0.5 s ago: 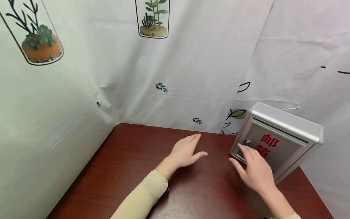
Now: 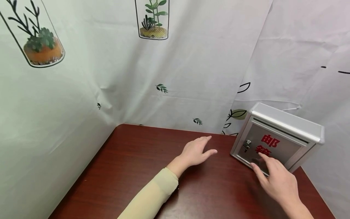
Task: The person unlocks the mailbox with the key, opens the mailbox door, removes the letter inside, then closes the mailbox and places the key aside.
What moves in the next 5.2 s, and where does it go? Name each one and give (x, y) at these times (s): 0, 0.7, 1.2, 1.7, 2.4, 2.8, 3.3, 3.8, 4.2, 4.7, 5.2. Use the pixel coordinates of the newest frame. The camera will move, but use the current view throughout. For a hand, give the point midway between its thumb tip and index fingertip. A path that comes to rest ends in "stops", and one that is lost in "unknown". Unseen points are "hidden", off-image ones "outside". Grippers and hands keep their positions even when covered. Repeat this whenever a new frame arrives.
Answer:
silver metal mailbox: (277, 143) (277, 143) (277, 143) (277, 143) (276, 144) (276, 143) (276, 143) (274, 144) (264, 143) (249, 139) (231, 136)
bunch of black-headed keys: (247, 147) (247, 147) (247, 147) (247, 147) (247, 147) (247, 147) (247, 147) (244, 148) (236, 149) (223, 147) (208, 147)
left hand: (212, 145) (229, 142) (232, 141) (233, 136) (241, 134) (241, 134) (240, 133) (238, 134) (229, 135) (215, 133) (199, 134)
right hand: (256, 161) (279, 168) (296, 174) (298, 165) (301, 165) (303, 163) (304, 163) (303, 161) (292, 160) (273, 152) (254, 147)

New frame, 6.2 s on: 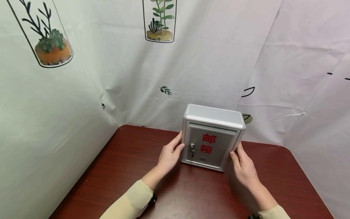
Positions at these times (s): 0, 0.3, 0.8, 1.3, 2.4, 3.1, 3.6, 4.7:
right hand: (234, 145) (230, 144) (227, 144) (227, 144) (230, 148) (201, 157) (187, 155) (185, 154)

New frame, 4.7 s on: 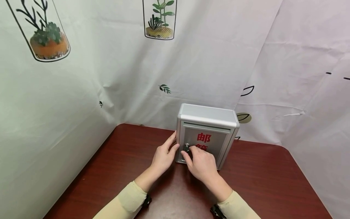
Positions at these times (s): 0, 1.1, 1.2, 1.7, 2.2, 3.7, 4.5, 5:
bunch of black-headed keys: (188, 150) (188, 150) (188, 150) (187, 150) (188, 150) (184, 155) (185, 160) (188, 168)
right hand: (185, 153) (184, 152) (184, 152) (183, 152) (183, 152) (180, 153) (180, 158) (183, 167)

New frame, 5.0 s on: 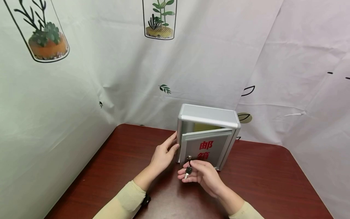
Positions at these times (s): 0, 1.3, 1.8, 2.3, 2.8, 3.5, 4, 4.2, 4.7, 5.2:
bunch of black-headed keys: (189, 169) (205, 187) (213, 192) (223, 196) (236, 201) (240, 201) stops
left hand: (176, 139) (176, 139) (176, 139) (176, 140) (176, 139) (176, 140) (170, 136) (176, 141) (191, 150) (197, 143)
right hand: (183, 168) (201, 188) (210, 193) (220, 198) (233, 204) (237, 202) stops

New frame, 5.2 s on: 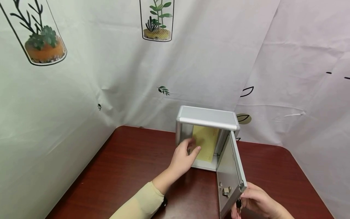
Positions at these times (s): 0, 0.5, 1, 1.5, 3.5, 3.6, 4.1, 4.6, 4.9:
yellow envelope: (205, 144) (205, 144) (204, 144) (205, 144) (204, 152) (202, 152) (189, 155) (171, 153) (160, 150)
left hand: (195, 144) (193, 138) (194, 138) (196, 138) (195, 153) (192, 154) (180, 157) (162, 154) (153, 151)

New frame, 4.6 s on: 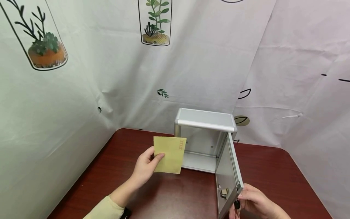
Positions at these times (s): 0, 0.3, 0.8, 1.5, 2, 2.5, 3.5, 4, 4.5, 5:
yellow envelope: (169, 155) (159, 151) (146, 143) (139, 141) (137, 145) (135, 150) (134, 153) stops
left hand: (161, 156) (152, 152) (138, 144) (130, 140) (127, 145) (124, 148) (118, 154) (122, 153) (140, 142) (156, 142)

